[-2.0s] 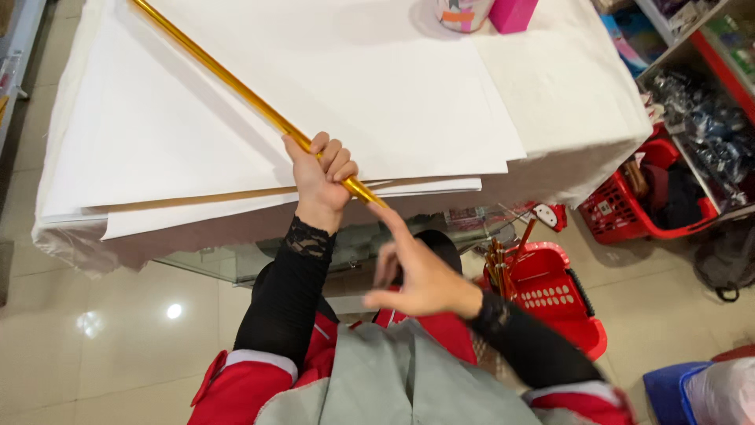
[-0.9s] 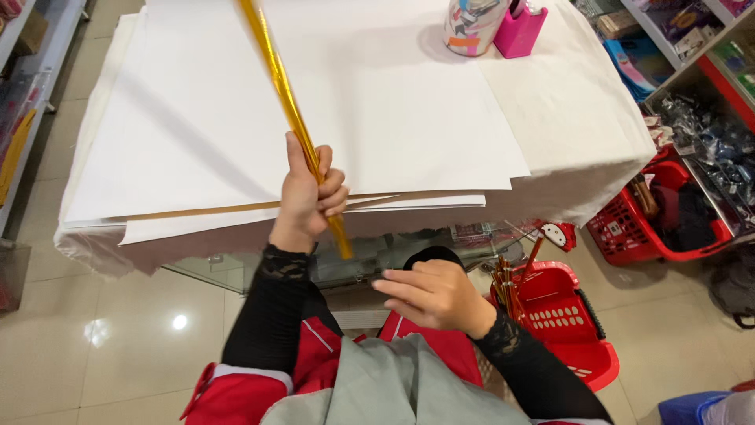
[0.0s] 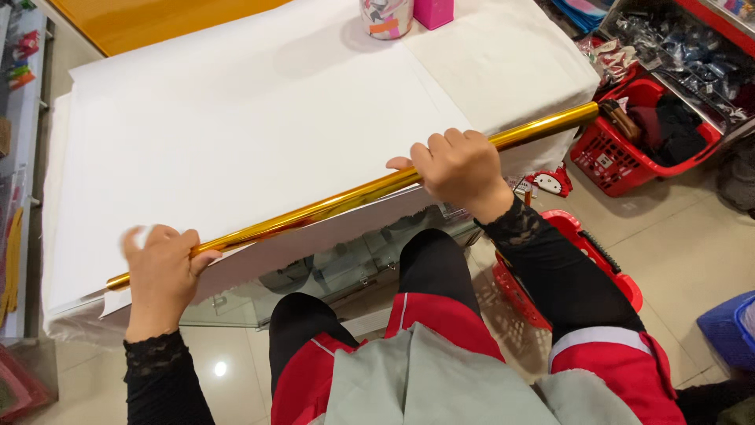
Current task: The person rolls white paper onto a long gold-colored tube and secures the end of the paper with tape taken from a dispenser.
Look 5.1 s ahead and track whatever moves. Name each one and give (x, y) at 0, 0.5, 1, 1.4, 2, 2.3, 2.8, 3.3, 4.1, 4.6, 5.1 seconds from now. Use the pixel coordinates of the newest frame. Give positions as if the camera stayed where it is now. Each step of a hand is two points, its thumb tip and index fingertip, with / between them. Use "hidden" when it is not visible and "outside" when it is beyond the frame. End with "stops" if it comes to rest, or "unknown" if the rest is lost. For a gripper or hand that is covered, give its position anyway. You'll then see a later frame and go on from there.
long gold foil tube: (354, 197) (169, 176) (228, 195) (230, 209) (219, 195) (213, 194) (200, 180) (200, 167) (201, 145) (173, 158) (165, 161)
left hand: (218, 255)/(191, 258) (293, 259)/(323, 246) (248, 208)/(271, 217) (203, 194)/(233, 196) (201, 171)/(224, 184) (195, 169)/(218, 180) (177, 152)/(170, 148) (169, 137)/(170, 140) (189, 123)/(191, 128) (178, 147)/(204, 155) (147, 149)/(175, 150)
right hand: (385, 161)/(441, 174) (339, 260)/(362, 273) (360, 294)/(376, 307) (395, 244)/(369, 250) (384, 310)/(398, 294) (378, 310)/(391, 291) (352, 319)/(373, 290) (344, 316)/(367, 282) (321, 331)/(333, 299) (344, 297)/(353, 252) (402, 249)/(381, 246)

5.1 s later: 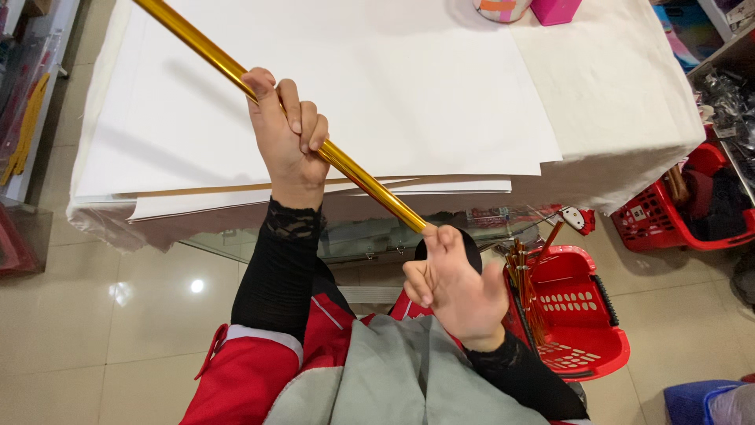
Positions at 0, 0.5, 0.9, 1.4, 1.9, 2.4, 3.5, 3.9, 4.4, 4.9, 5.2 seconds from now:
long gold foil tube: (265, 94) (237, 86) (248, 79) (258, 82) (247, 61) (252, 69) (250, 71) (241, 71) (241, 72) (217, 35) (322, 90)
small blue tape strip: hidden hidden hidden hidden hidden hidden hidden hidden outside (477, 73) (459, 236)
left hand: (247, 75)/(273, 84) (246, 93)/(274, 96) (272, 93)/(292, 100) (291, 93)/(309, 105) (295, 89)/(313, 110) (296, 90)/(314, 110) (293, 89)/(310, 107) (290, 93)/(307, 111) (292, 93)/(308, 112) (295, 82)/(313, 103) (371, 178)/(373, 166)
right hand: (476, 264)/(448, 250) (400, 295)/(416, 261) (433, 244)/(416, 214) outside outside outside outside outside outside (527, 50)/(549, 59) (465, 233)/(503, 228)

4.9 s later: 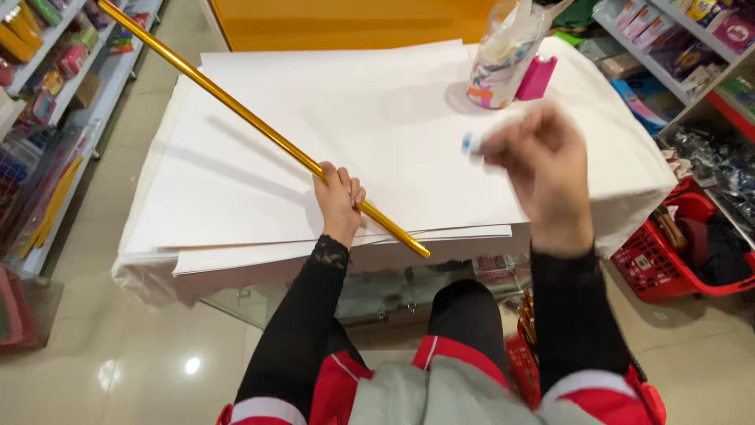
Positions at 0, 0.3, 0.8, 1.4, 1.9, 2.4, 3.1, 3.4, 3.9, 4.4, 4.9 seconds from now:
long gold foil tube: (262, 128) (351, 162) (364, 189) (393, 208) (394, 217) (398, 208) (405, 209) (422, 196) (428, 198) (426, 198) (424, 193)
small blue tape strip: (472, 145) (473, 273) (433, 297) (437, 293) (436, 295) (432, 288) (463, 281) (425, 217) (414, 231) (388, 253) (389, 258)
left hand: (321, 160)/(335, 175) (393, 230)/(392, 222) (413, 275)/(418, 273) (426, 279)/(427, 284) (424, 275)/(421, 279) (421, 274)/(420, 278) (410, 276)/(418, 286) (416, 277)/(420, 294) (403, 297)/(399, 314) (391, 302)/(419, 258) (399, 278)/(382, 267)
right hand: (508, 128)/(525, 132) (478, 271)/(509, 262) (444, 305)/(482, 300) (448, 296)/(444, 277) (444, 301)/(439, 278) (443, 293)/(437, 285) (459, 259)/(458, 262) (432, 206)/(434, 209) (418, 227)/(417, 195) (404, 248)/(408, 218) (398, 248)/(408, 220)

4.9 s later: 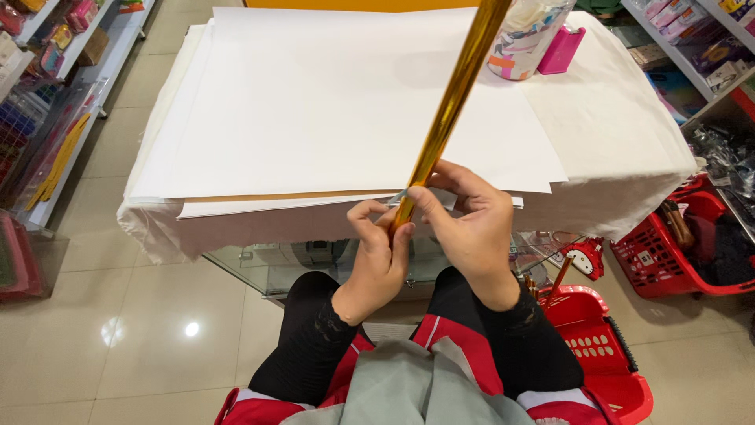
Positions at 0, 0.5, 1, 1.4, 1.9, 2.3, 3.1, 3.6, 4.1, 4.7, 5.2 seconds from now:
long gold foil tube: (439, 136) (449, 140) (454, 136) (455, 134) (459, 142) (445, 146) (425, 119) (400, 104) (386, 113) (385, 104) (385, 102)
small blue tape strip: (399, 197) (405, 176) (419, 199) (418, 201) (409, 202) (398, 199) (410, 116) (451, 76) hidden hidden hidden
left hand: (406, 227)/(389, 214) (409, 232)/(407, 182) (406, 236)/(408, 189) (405, 237)/(406, 191) (411, 245)/(421, 195) (403, 244)/(412, 195) (413, 164)/(417, 125) (397, 130)/(401, 100) (387, 137)/(392, 118) (385, 136)/(387, 112) (386, 134)/(387, 110)
right hand: (408, 187)/(421, 160) (420, 187)/(430, 167) (424, 195)/(428, 179) (418, 197)/(433, 188) (427, 202)/(436, 200) (440, 203)/(447, 201) (433, 129)/(439, 121) (469, 75)/(473, 56) outside outside outside

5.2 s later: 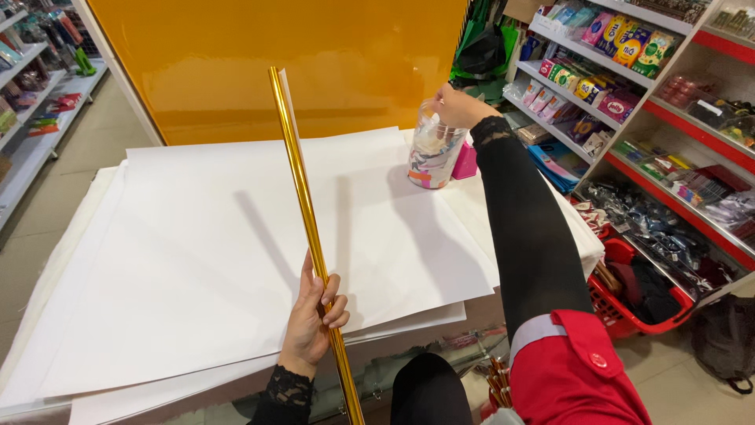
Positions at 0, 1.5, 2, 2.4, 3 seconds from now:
right hand: (430, 104)/(433, 108) (397, 115)/(423, 132) (398, 107)/(419, 129) (411, 144)/(426, 127) (445, 125)/(436, 117)

